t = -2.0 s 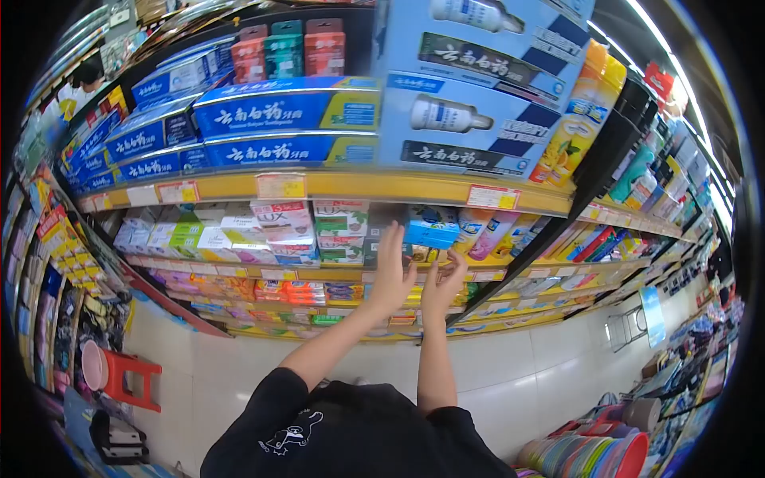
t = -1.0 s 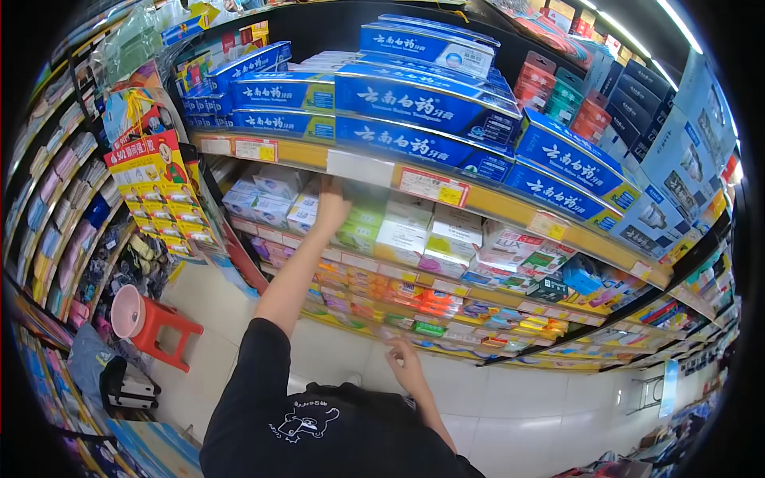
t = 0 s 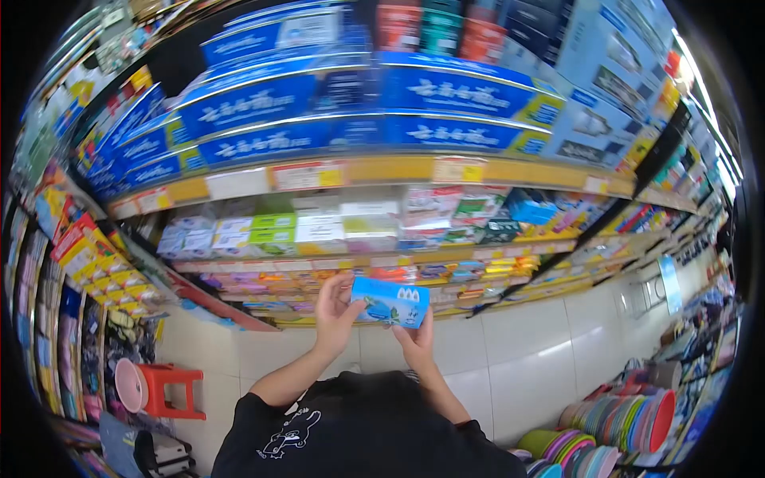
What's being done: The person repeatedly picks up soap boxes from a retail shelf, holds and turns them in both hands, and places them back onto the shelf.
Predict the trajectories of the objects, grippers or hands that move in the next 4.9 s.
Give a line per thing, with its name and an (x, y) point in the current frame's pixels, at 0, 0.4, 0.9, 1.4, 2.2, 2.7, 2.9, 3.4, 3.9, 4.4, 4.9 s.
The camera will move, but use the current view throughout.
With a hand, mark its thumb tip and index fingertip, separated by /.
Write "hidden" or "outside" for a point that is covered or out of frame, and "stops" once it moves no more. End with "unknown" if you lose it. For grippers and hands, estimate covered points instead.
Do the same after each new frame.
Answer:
blue soap box: (390, 301) (510, 303) (552, 248) (544, 207) (527, 272) (337, 291) (278, 265) hidden hidden hidden hidden
left hand: (366, 303)/(355, 277) (488, 308)/(486, 286) (534, 267)/(533, 235) (534, 214)/(526, 189) (499, 293)/(493, 266) (336, 322)/(321, 301) (270, 293)/(253, 273) (261, 203)/(251, 190) (272, 194)/(260, 181) (416, 284)/(416, 276) (531, 221)/(519, 188)
right hand: (393, 326)/(412, 298) (505, 311)/(529, 281) (563, 262)/(573, 247) (550, 221)/(561, 206) (552, 270)/(553, 268) (353, 285)/(368, 277) (299, 264)/(304, 242) (277, 212)/(287, 195) (348, 306)/(349, 293) (481, 297)/(485, 289) (549, 239)/(560, 223)

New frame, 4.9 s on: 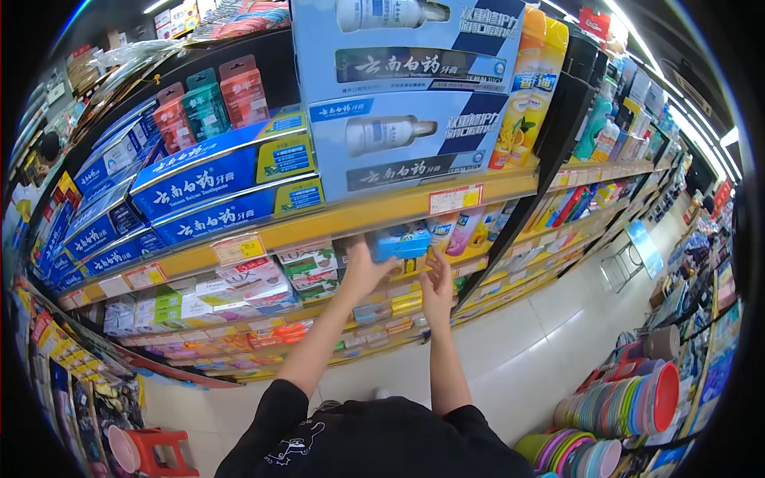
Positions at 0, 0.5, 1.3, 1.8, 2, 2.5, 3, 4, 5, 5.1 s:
blue soap box: (400, 243) (393, 282) (163, 322) hidden hidden hidden hidden hidden hidden hidden
blue soap box: (404, 253) (404, 253) (404, 253) (404, 253) (404, 253) (404, 253) (400, 245) (339, 299) (149, 297) (153, 296)
left hand: (393, 260)/(370, 226) (383, 314)/(366, 276) (161, 338)/(145, 321) (162, 285)/(148, 270) (167, 282)/(153, 268) (164, 290)/(153, 277) (339, 353)/(344, 341) (322, 334)/(305, 311) (149, 307)/(140, 295) (156, 302)/(143, 286)
right hand: (423, 274)/(435, 252) (418, 286)/(427, 264) (173, 336)/(164, 311) (189, 355)/(182, 336) (194, 368)/(187, 349) (288, 347)/(287, 330) (409, 264)/(429, 249) (375, 300)/(385, 301) (164, 320)/(158, 301) (167, 323)/(161, 306)

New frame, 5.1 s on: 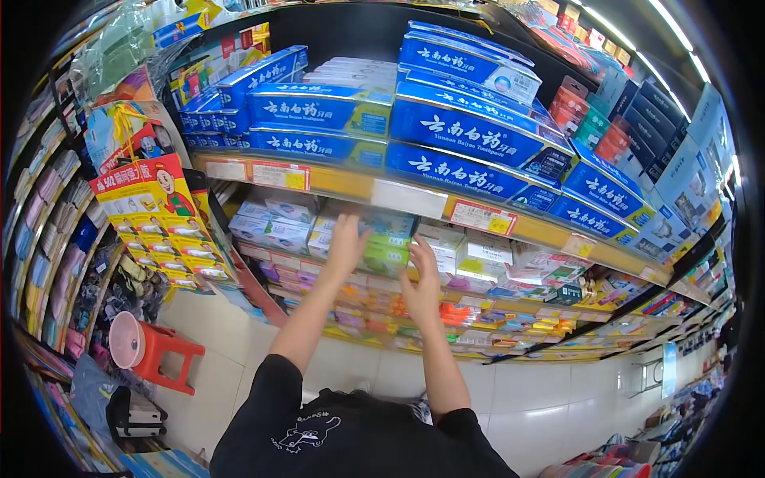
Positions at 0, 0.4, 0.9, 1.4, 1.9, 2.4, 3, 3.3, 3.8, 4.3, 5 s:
blue soap box: hidden hidden hidden hidden hidden hidden hidden hidden (410, 291) (510, 336) (601, 282)
blue soap box: (387, 226) (393, 223) (376, 234) (504, 327) (594, 304) (593, 284) stops
left hand: (369, 232)/(362, 207) (383, 230)/(372, 198) (363, 243)/(359, 228) (491, 334)/(486, 315) (559, 346)/(560, 332) (539, 337)/(540, 335) (384, 226)/(382, 203) (375, 230)/(370, 209) (393, 301)/(389, 277) (502, 342)/(506, 322) (539, 350)/(542, 347)
right hand: (405, 266)/(412, 245) (413, 315)/(419, 298) (422, 331)/(433, 312) (500, 346)/(505, 327) (594, 313)/(593, 318) (593, 298)/(591, 308) (462, 341)/(471, 340) (423, 348)/(430, 347) (412, 350)/(420, 326) (500, 353)/(507, 338) (604, 282)/(612, 285)

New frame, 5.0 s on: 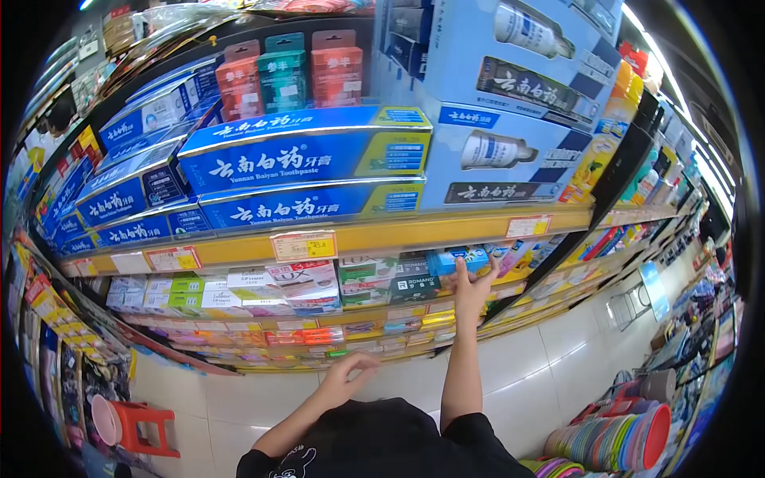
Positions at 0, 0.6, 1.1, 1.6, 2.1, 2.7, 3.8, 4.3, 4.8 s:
blue soap box: hidden hidden hidden (172, 315) (271, 370) (450, 291) (429, 333) (223, 341) hidden
left hand: (372, 372)/(376, 366) (206, 299)/(199, 293) (183, 259)/(181, 247) (166, 331)/(156, 316) (251, 382)/(250, 361) (426, 330)/(418, 293) (403, 364)/(396, 328) (222, 359)/(200, 330) (177, 252)/(174, 241)
right hand: (459, 260)/(486, 256) (403, 329)/(411, 321) (303, 360)/(307, 354) (207, 371)/(211, 346) (279, 384)/(300, 358) (455, 309)/(478, 292) (448, 342)/(457, 333) (250, 358)/(249, 346) (225, 390)/(217, 379)

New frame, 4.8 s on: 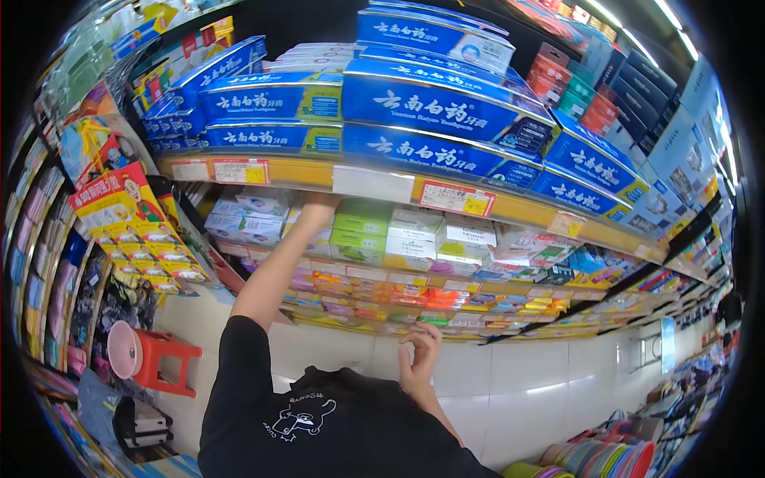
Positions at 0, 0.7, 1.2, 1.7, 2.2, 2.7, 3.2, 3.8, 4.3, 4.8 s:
blue soap box: (588, 261) (588, 261) (588, 261) (597, 262) (563, 317) (390, 259) hidden hidden hidden hidden
left hand: (344, 186)/(338, 173) (423, 292)/(430, 291) (583, 291)/(592, 260) (593, 277)/(592, 248) (558, 332)/(563, 293) (380, 282)/(359, 258) (350, 201)/(343, 184) (436, 305)/(440, 305) (578, 283)/(586, 254) (584, 286)/(588, 254)
right hand: (403, 345)/(412, 332) (500, 332)/(514, 322) (565, 327)/(573, 318) (575, 330)/(579, 319) (573, 323)/(576, 305) (475, 327)/(491, 303) (457, 353)/(472, 338) (481, 343)/(491, 329) (588, 286)/(596, 278) (597, 289)/(604, 285)

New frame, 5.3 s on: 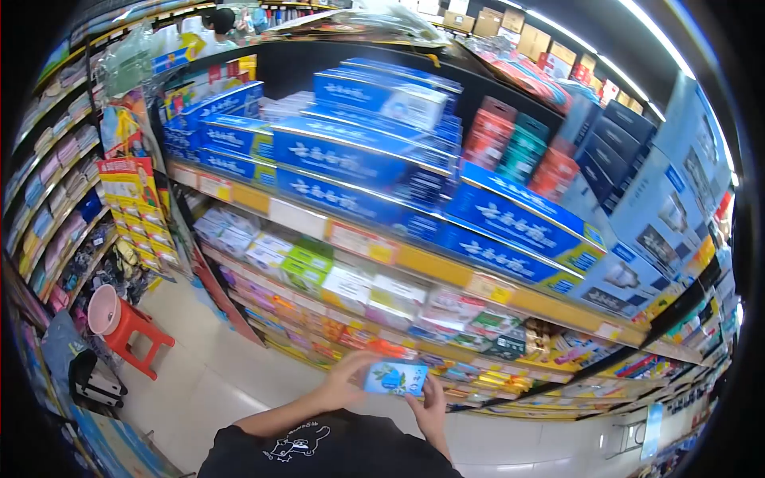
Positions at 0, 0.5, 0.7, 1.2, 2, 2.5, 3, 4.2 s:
blue soap box: (396, 378) (299, 257) (312, 249) hidden hidden hidden hidden hidden
white and green soap box: hidden (236, 220) (236, 220) (236, 220) (271, 277) (471, 402) (547, 336) hidden
left hand: (370, 387)/(377, 357) (281, 265)/(273, 236) (298, 249)/(292, 232) (260, 235)/(251, 221) (238, 287)/(243, 273) (430, 425)/(449, 398) (536, 362)/(537, 329) (230, 243)/(220, 221)
right hand: (405, 397)/(425, 374) (310, 277)/(327, 258) (313, 271)/(331, 253) (276, 272)/(288, 251) (286, 292)/(302, 275) (474, 420)/(483, 415) (554, 347)/(562, 340) (258, 258)/(263, 243)

